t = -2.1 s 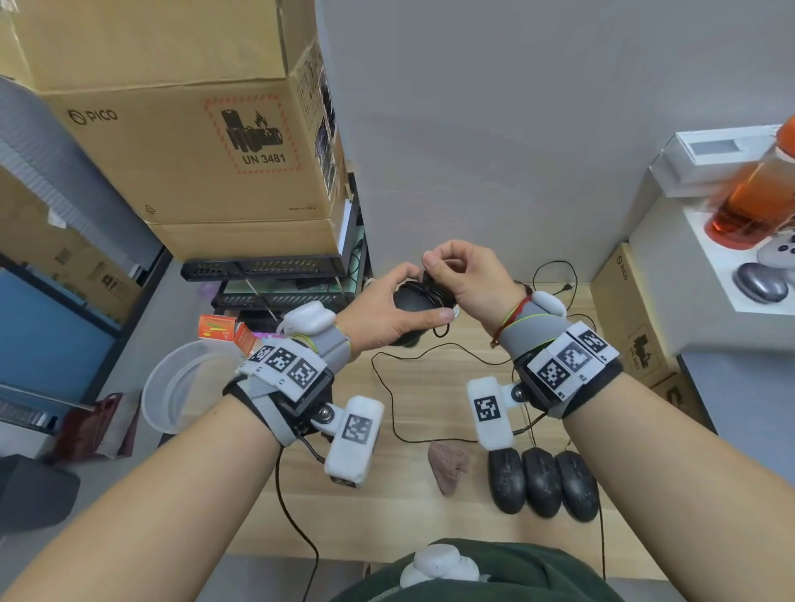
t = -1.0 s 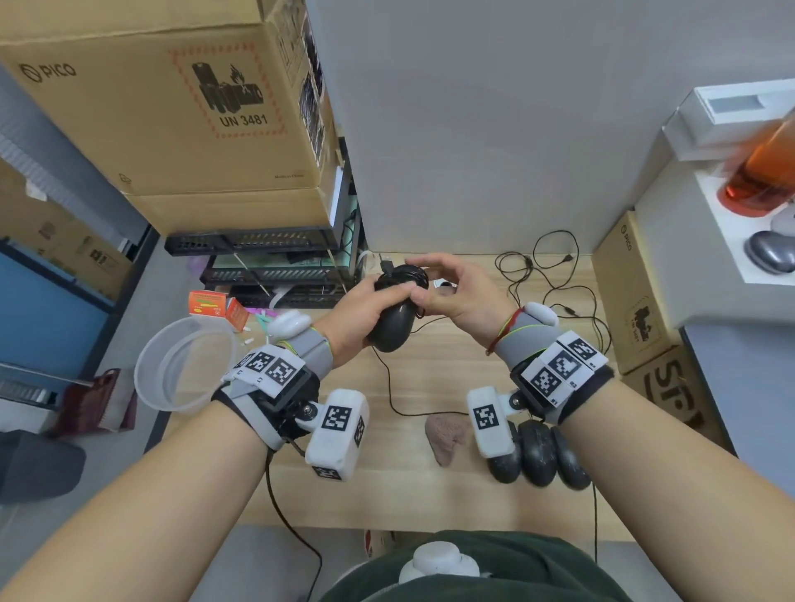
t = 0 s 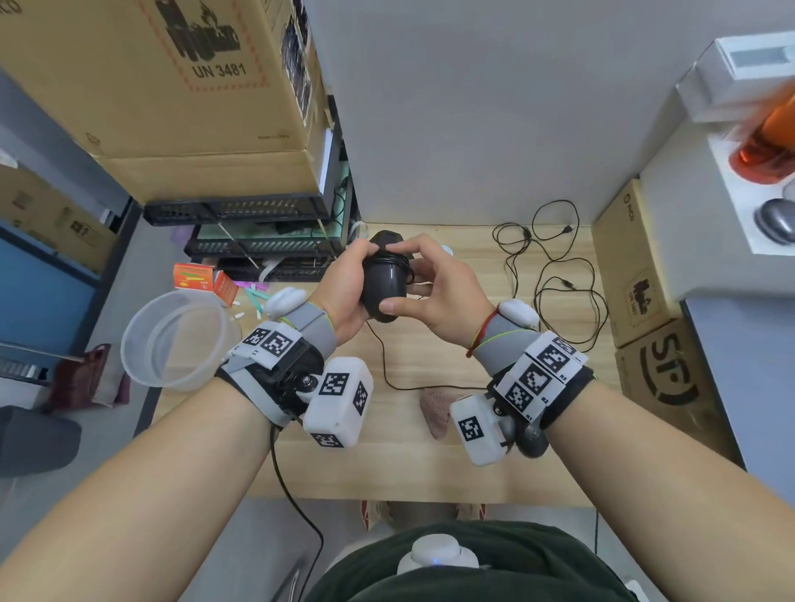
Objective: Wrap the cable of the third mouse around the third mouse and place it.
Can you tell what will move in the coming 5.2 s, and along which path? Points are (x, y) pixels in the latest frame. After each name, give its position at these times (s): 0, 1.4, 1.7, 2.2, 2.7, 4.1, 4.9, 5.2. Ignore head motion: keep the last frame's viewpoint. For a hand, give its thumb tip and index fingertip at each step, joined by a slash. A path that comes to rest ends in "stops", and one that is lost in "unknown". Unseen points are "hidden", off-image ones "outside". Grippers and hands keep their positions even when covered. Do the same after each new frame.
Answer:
black wired mouse: (386, 278) (386, 352) (376, 355) (380, 302) (400, 278) (352, 272) (406, 248) (405, 247)
small pink cloth: (436, 412) (430, 407) (417, 375) (413, 324) (440, 303) (443, 416) stops
left hand: (376, 245)/(398, 255) (381, 340)/(386, 345) (368, 345)/(374, 349) (373, 297)/(383, 299) (405, 275)/(414, 278) (347, 248)/(361, 253) (400, 227)/(409, 229) (398, 223)/(409, 227)
right hand: (380, 308)/(390, 255) (427, 411)/(437, 401) (417, 369)/(423, 364) (407, 330)/(420, 315) (429, 311)/(447, 295) (390, 281)/(389, 291) (430, 249)/(426, 245) (431, 252)/(439, 258)

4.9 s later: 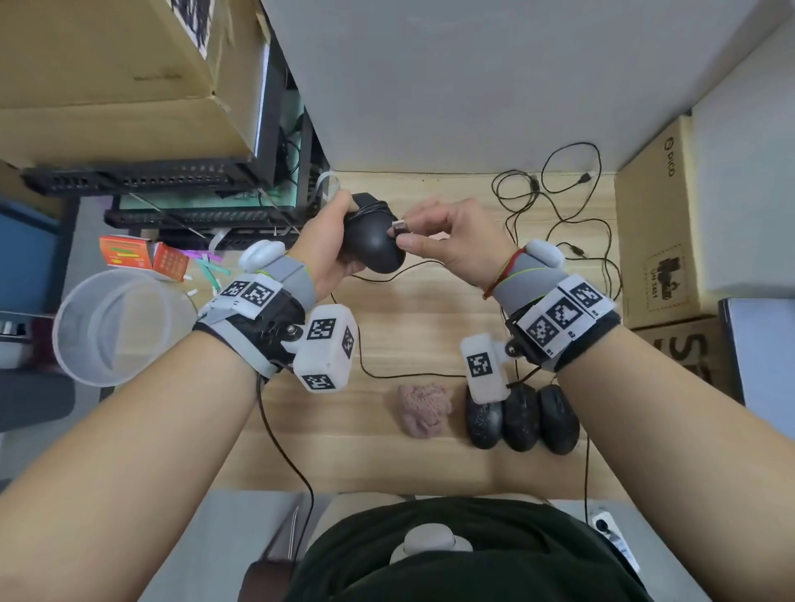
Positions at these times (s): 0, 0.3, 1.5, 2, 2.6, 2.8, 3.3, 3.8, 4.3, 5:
black wired mouse: (371, 235) (370, 233) (381, 246) (386, 252) (395, 275) (398, 261) (413, 240) (427, 225) (418, 228) (417, 231)
left hand: (362, 208)/(376, 208) (359, 203)/(375, 204) (397, 218)/(400, 214) (385, 194)/(411, 225) (412, 233)/(418, 252) (412, 221)/(416, 237) (417, 215)/(418, 222) (390, 226)/(393, 230) (382, 249)/(381, 244) (402, 251)/(398, 236)
right hand: (400, 242)/(397, 233) (401, 247)/(411, 257) (388, 220)/(416, 208) (401, 212)/(414, 213) (402, 204)/(418, 212) (410, 197)/(403, 220) (419, 222)/(414, 228) (432, 215)/(430, 220) (423, 215)/(424, 223) (422, 219)/(431, 223)

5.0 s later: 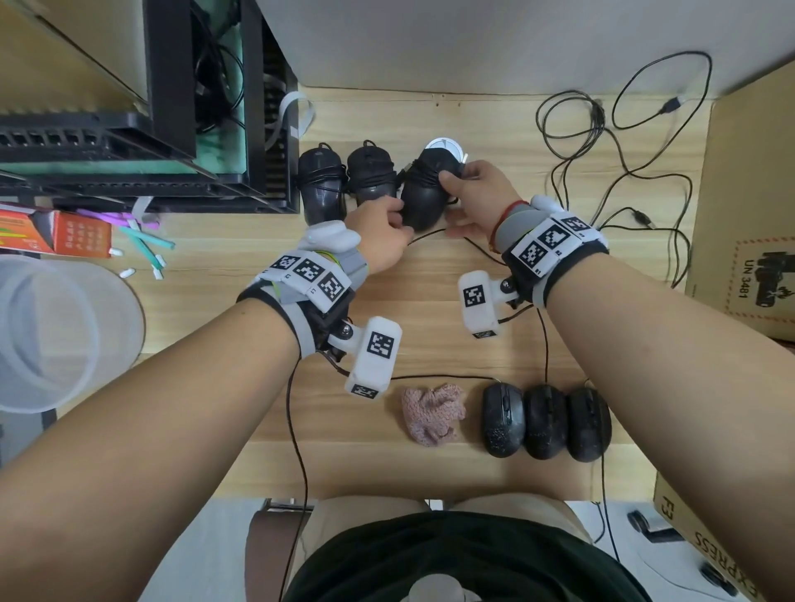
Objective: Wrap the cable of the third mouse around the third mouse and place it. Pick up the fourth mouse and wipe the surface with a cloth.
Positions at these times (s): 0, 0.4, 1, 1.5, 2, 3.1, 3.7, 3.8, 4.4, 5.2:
black wired mouse: (427, 190) (444, 200) (428, 195) stops
small pink cloth: (432, 413) (432, 413) (432, 413) (432, 413) (433, 411) (465, 216) (453, 204) (447, 197) (447, 219) (498, 312)
left hand: (408, 224)/(401, 197) (416, 242)/(415, 213) (385, 238)/(389, 223) (429, 366)/(413, 346) (414, 398)/(412, 397) (396, 240)/(407, 202) (421, 225)/(432, 171) (420, 227)/(430, 172) (417, 222)/(429, 170) (441, 352)/(448, 344)
right hand: (437, 175)/(448, 179) (443, 193)/(459, 180) (427, 185)/(442, 171) (434, 223)/(447, 214) (434, 291)/(442, 294) (454, 216)/(471, 207) (439, 212)/(461, 205) (436, 205)/(457, 200) (438, 227)/(451, 218) (510, 317)/(505, 309)

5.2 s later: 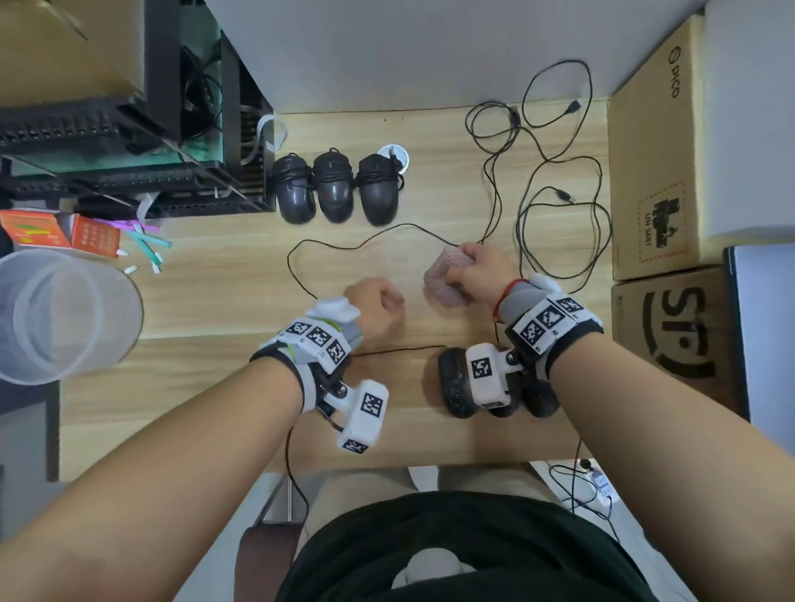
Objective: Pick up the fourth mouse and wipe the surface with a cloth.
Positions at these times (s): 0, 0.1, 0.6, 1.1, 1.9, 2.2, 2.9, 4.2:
black wired mouse: (456, 382) (456, 382) (463, 384) (385, 385) (337, 348) (353, 338) (359, 294) (325, 241)
small pink cloth: (445, 277) (452, 293) (477, 344) (427, 380) (353, 388) (369, 393) (416, 347) (392, 370)
left hand: (397, 314)/(403, 307) (419, 340)/(416, 336) (476, 381)/(432, 362) (416, 393)/(377, 394) (296, 292)/(364, 322) (313, 263)/(383, 296) (304, 227)/(379, 249) (236, 136)/(301, 151)
right hand: (452, 277)/(448, 271) (464, 292)/(456, 287) (487, 339)/(478, 335) (442, 371)/(429, 357) (349, 340)/(350, 338) (336, 346)/(358, 323) (372, 282)/(404, 281) (309, 278)/(370, 232)

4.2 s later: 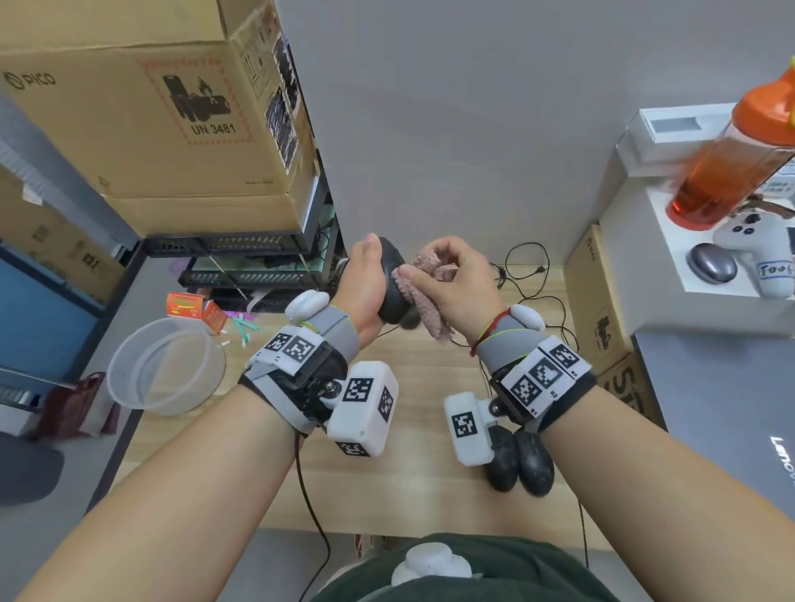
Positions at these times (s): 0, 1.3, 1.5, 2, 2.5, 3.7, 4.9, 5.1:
black wired mouse: (391, 283) (415, 300) (407, 296) (402, 293) (405, 296) (392, 265) (399, 269) (405, 256)
small pink cloth: (426, 293) (436, 253) (438, 265) (432, 294) (431, 276) (421, 288) (431, 286) (422, 288)
left hand: (369, 231)/(386, 246) (403, 228)/(446, 263) (439, 304)/(433, 267) (434, 314)/(424, 253) (441, 312)/(434, 260) (403, 237)/(386, 227) (408, 242)/(391, 237) (416, 244)/(400, 234)
right hand: (396, 269)/(419, 262) (420, 240)/(446, 236) (412, 258)/(438, 248) (402, 267)/(434, 265) (404, 255)/(421, 267) (396, 301)/(429, 264) (410, 259)/(434, 270) (383, 297)/(431, 274)

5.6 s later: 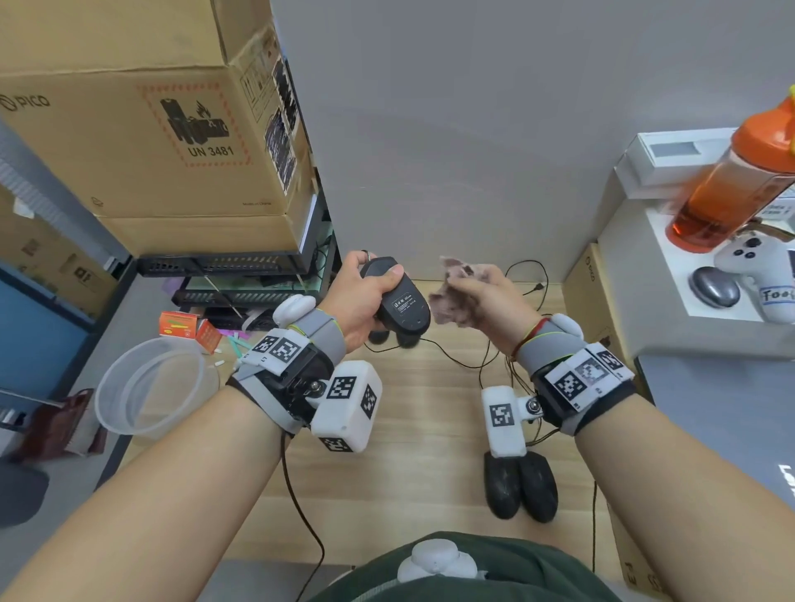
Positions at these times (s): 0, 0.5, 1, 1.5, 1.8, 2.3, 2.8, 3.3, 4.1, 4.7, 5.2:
black wired mouse: (399, 298) (397, 293) (407, 299) (416, 334) (420, 332) (407, 327) (412, 319) (406, 309) (398, 284) (399, 293) (402, 310)
small pink cloth: (455, 295) (425, 315) (445, 292) (413, 281) (427, 272) (413, 294) (431, 271) (437, 279) (400, 306) (410, 313) (414, 290)
left hand: (400, 268)/(383, 261) (406, 268)/(388, 259) (434, 304)/(406, 264) (430, 328)/(436, 314) (437, 334)/(442, 319) (436, 341)/(428, 308) (437, 344)/(439, 303) (408, 279)/(425, 261) (405, 265)/(413, 283) (389, 257)/(414, 282) (395, 259)/(424, 283)
right hand: (445, 275)/(444, 277) (415, 323)/(443, 307) (444, 278)/(436, 293) (402, 297)/(403, 282) (412, 279)/(414, 268) (405, 313)/(402, 296) (415, 284)/(417, 269) (418, 300)/(423, 266) (394, 324)/(388, 314) (412, 330)/(408, 317) (408, 305)/(406, 292)

